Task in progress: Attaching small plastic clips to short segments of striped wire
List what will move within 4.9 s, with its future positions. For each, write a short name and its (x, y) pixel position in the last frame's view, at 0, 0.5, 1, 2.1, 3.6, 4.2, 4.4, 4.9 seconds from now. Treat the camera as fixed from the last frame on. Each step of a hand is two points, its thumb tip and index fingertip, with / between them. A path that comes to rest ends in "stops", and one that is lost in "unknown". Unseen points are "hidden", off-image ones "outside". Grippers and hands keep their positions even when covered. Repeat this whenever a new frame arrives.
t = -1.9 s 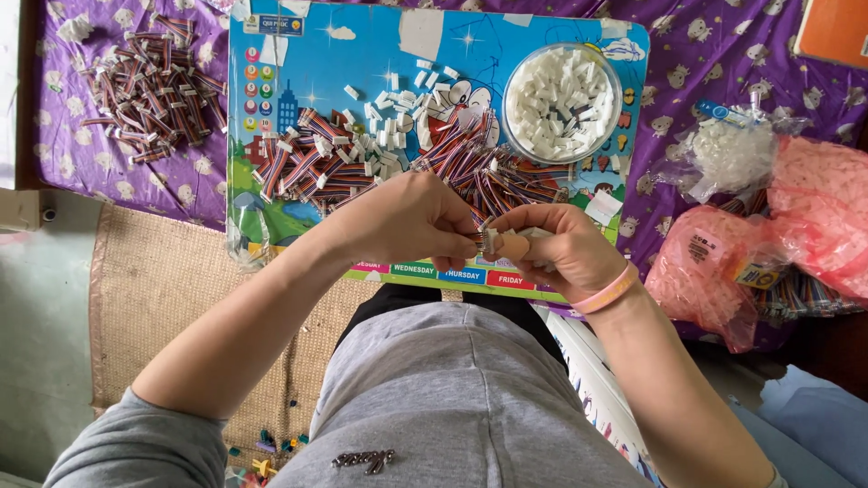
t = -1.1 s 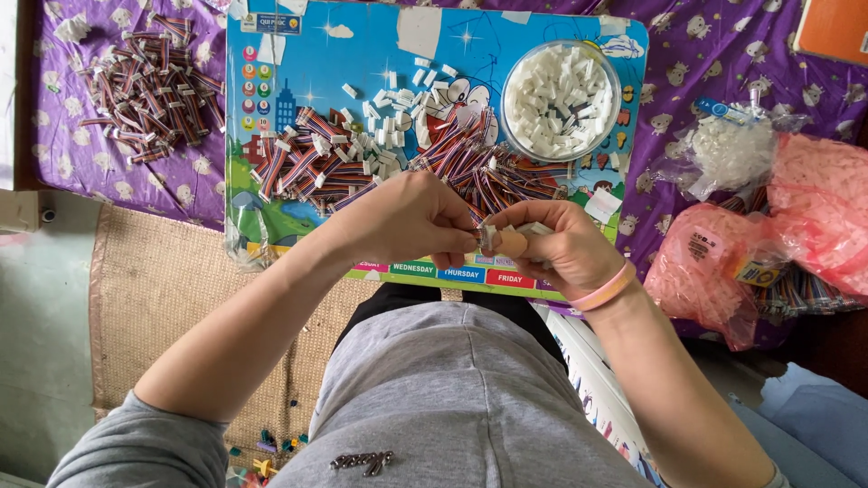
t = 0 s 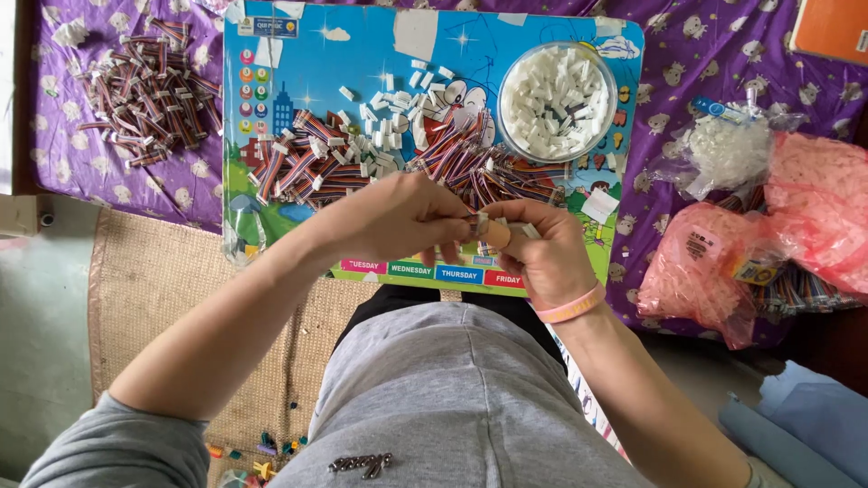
striped wire segment: (472, 225) (468, 227) (449, 245) hidden hidden hidden hidden hidden
striped wire segment: hidden hidden hidden (469, 199) (436, 265) (447, 207) (457, 235) (451, 238)
handful of white plastic clips: (526, 232) (522, 235) (499, 247) hidden (507, 252) (507, 236) (514, 241) (514, 269)
small white plastic clip: (481, 225) (478, 228) (457, 247) hidden hidden hidden hidden hidden
left hand: (467, 228)/(472, 245) (465, 225)/(467, 235) (445, 248)/(438, 265) (453, 188)/(444, 215) (484, 236)/(478, 264) (452, 210)/(463, 214) (462, 241)/(471, 251) (467, 243)/(475, 250)
right hand: (482, 228)/(483, 216) (477, 233)/(478, 221) (455, 248)/(458, 238) (473, 225)/(474, 232) (474, 212)/(474, 208) (507, 207)/(482, 193) (499, 215)/(486, 208) (485, 241)/(477, 227)

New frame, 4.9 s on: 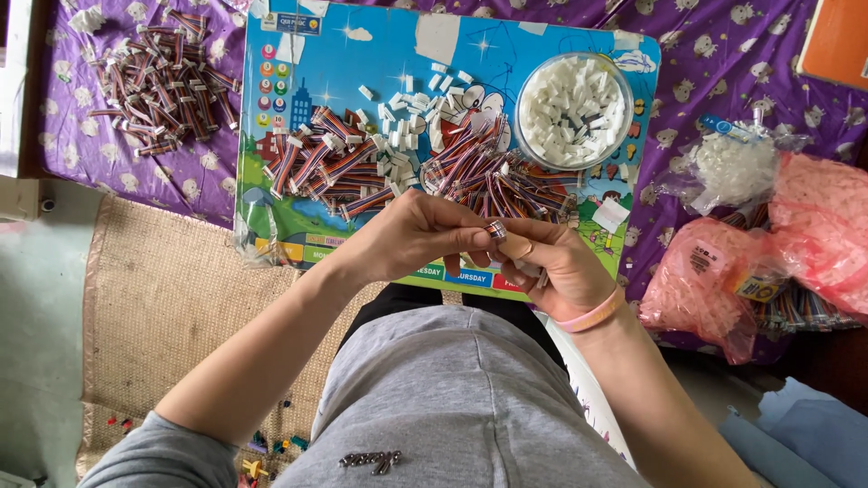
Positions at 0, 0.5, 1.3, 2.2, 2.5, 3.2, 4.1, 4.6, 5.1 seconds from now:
striped wire segment: (477, 236) (442, 248) (452, 243) (485, 241) (486, 237) (485, 229) (371, 155) stops
striped wire segment: hidden hidden hidden hidden hidden hidden hidden (482, 218) (467, 191)
handful of white plastic clips: (530, 271) (551, 266) (551, 265) (541, 247) (534, 245) (531, 240) hidden hidden hidden
small white plastic clip: hidden (508, 238) (507, 237) (498, 242) (493, 241) (494, 231) (362, 126) stops
left hand: (493, 241)/(500, 249) (487, 247)/(483, 261) (488, 243)/(487, 251) (480, 248)/(480, 252) (484, 237)/(480, 251) (479, 226)/(481, 236) (462, 227)/(449, 232) (486, 224)/(478, 228) (495, 209)/(499, 212)
right hand: (503, 242)/(495, 228) (523, 242)/(509, 221) (518, 245)/(504, 222) (502, 246)/(500, 234) (494, 247)/(491, 233) (492, 238)/(492, 226) (494, 243)/(494, 256) (479, 242)/(470, 246) (486, 237)/(482, 245)

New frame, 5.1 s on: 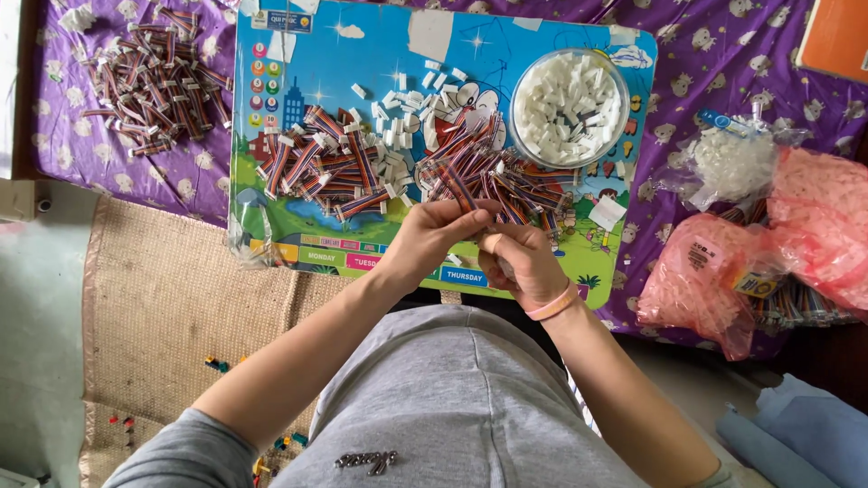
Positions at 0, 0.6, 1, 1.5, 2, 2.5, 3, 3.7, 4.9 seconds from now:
striped wire segment: (461, 194) (469, 234) (482, 223) (462, 242) (488, 249) (478, 247) (458, 248) (479, 242) (482, 242)
handful of white plastic clips: hidden hidden hidden (528, 244) (519, 257) (522, 251) (540, 264) (543, 265) (541, 241)
small white plastic clip: hidden hidden hidden hidden (486, 222) (485, 230) (498, 242) stops
left hand: (489, 212)/(494, 214) (489, 220)/(494, 229) (494, 222)/(497, 231) (483, 235)/(488, 246) (499, 255)/(505, 263) (488, 254)/(493, 261) (477, 254)/(480, 260) (480, 249)/(482, 253) (475, 245)/(479, 253)
right hand: (481, 240)/(477, 248) (505, 211)/(493, 220) (502, 190)/(496, 200) (508, 222)/(494, 203) (494, 222)/(479, 210) (498, 244)/(483, 224) (510, 249)/(496, 228) (514, 244)/(499, 225) (492, 244)/(493, 230)

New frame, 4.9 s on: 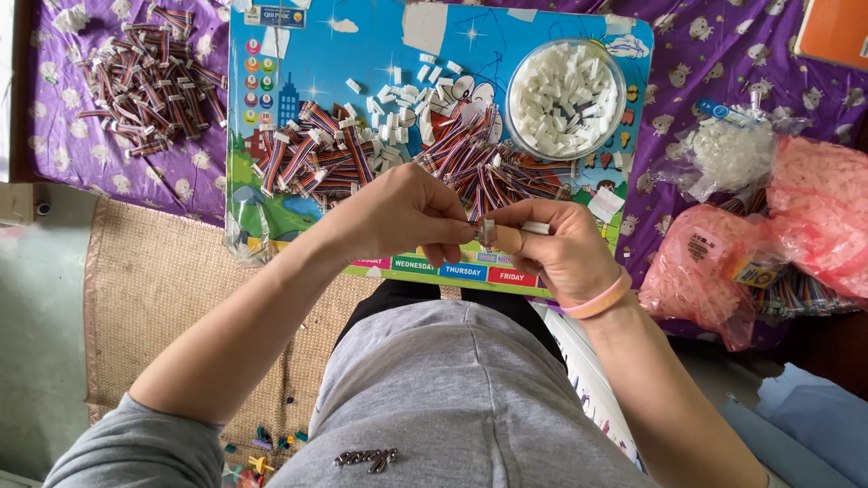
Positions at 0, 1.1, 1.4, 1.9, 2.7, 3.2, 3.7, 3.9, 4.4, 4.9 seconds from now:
striped wire segment: (476, 232) (468, 219) (482, 225) (484, 229) (482, 228) (352, 148) hidden hidden hidden hidden
striped wire segment: hidden hidden hidden hidden hidden (485, 219) (482, 202) (477, 193) (492, 170) (493, 186)
handful of white plastic clips: (536, 229) (515, 227) hidden hidden hidden hidden hidden hidden hidden hidden
small white plastic clip: (488, 232) (477, 220) (486, 207) (490, 205) (485, 202) (356, 146) hidden hidden hidden hidden
left hand: (468, 235)/(472, 243) (467, 216)/(457, 238) (468, 189)/(466, 206) (462, 207)/(456, 216) (468, 213)/(455, 217) (365, 156)/(361, 137) (469, 204)/(474, 216) (460, 198)/(460, 206) (494, 183)/(490, 191) (512, 149)/(523, 163)
right hand: (486, 233)/(488, 220) (475, 225)/(478, 211) (483, 214)/(482, 201) (489, 210)/(488, 200) (486, 213)/(485, 200) (486, 242)/(495, 253) (483, 217)/(482, 235) (494, 217)/(490, 231) (500, 208)/(487, 213) (530, 168)/(516, 177)

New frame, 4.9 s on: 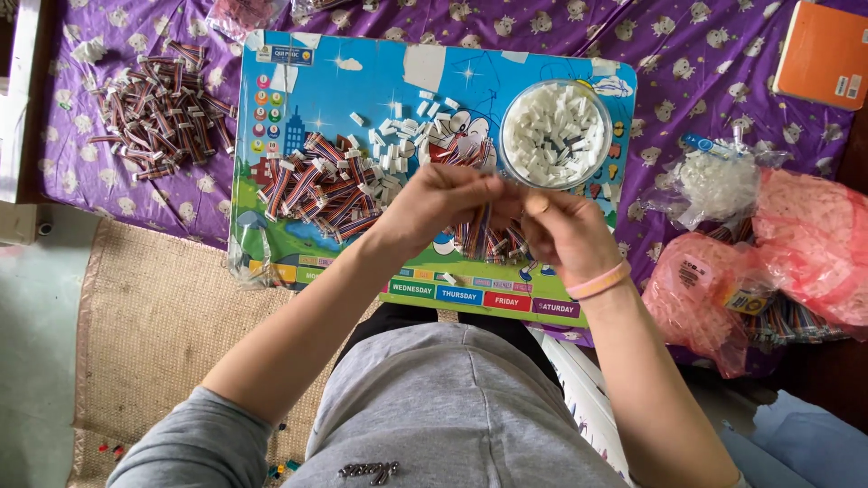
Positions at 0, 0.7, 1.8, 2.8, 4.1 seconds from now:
striped wire segment: (488, 217) (497, 191) (477, 229) (471, 229) (436, 254)
handful of white plastic clips: hidden (535, 215) (521, 245) (528, 245) (537, 263)
small white plastic clip: hidden hidden hidden (510, 214) (496, 244)
left hand: (505, 184)/(516, 196) (502, 190)/(510, 192) (490, 232)/(498, 237) (482, 228)/(488, 234) (474, 255)/(479, 259)
right hand: (523, 200)/(510, 208) (541, 166)/(513, 169) (505, 226)/(493, 209) (508, 224)/(496, 202) (508, 247)/(493, 231)

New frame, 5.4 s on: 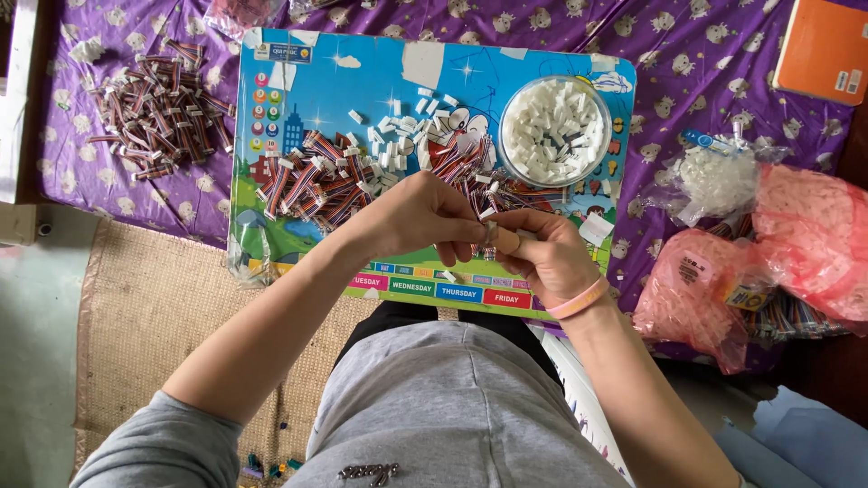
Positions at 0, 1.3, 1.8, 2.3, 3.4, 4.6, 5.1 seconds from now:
striped wire segment: hidden hidden hidden hidden hidden (456, 216) (457, 257)
small white plastic clip: (491, 233) (488, 234) (487, 233) (482, 231) (485, 217) hidden hidden
left hand: (479, 234)/(480, 245) (472, 234)/(477, 240) (469, 231)/(477, 234) (468, 228)/(472, 244) (472, 223)/(456, 226) (465, 191)/(474, 198) (487, 226)/(496, 232)
right hand: (495, 237)/(492, 223) (489, 241)/(488, 226) (485, 240)/(483, 226) (478, 238)/(478, 223) (485, 223)/(484, 212) (448, 243)/(454, 248) (489, 205)/(479, 200)

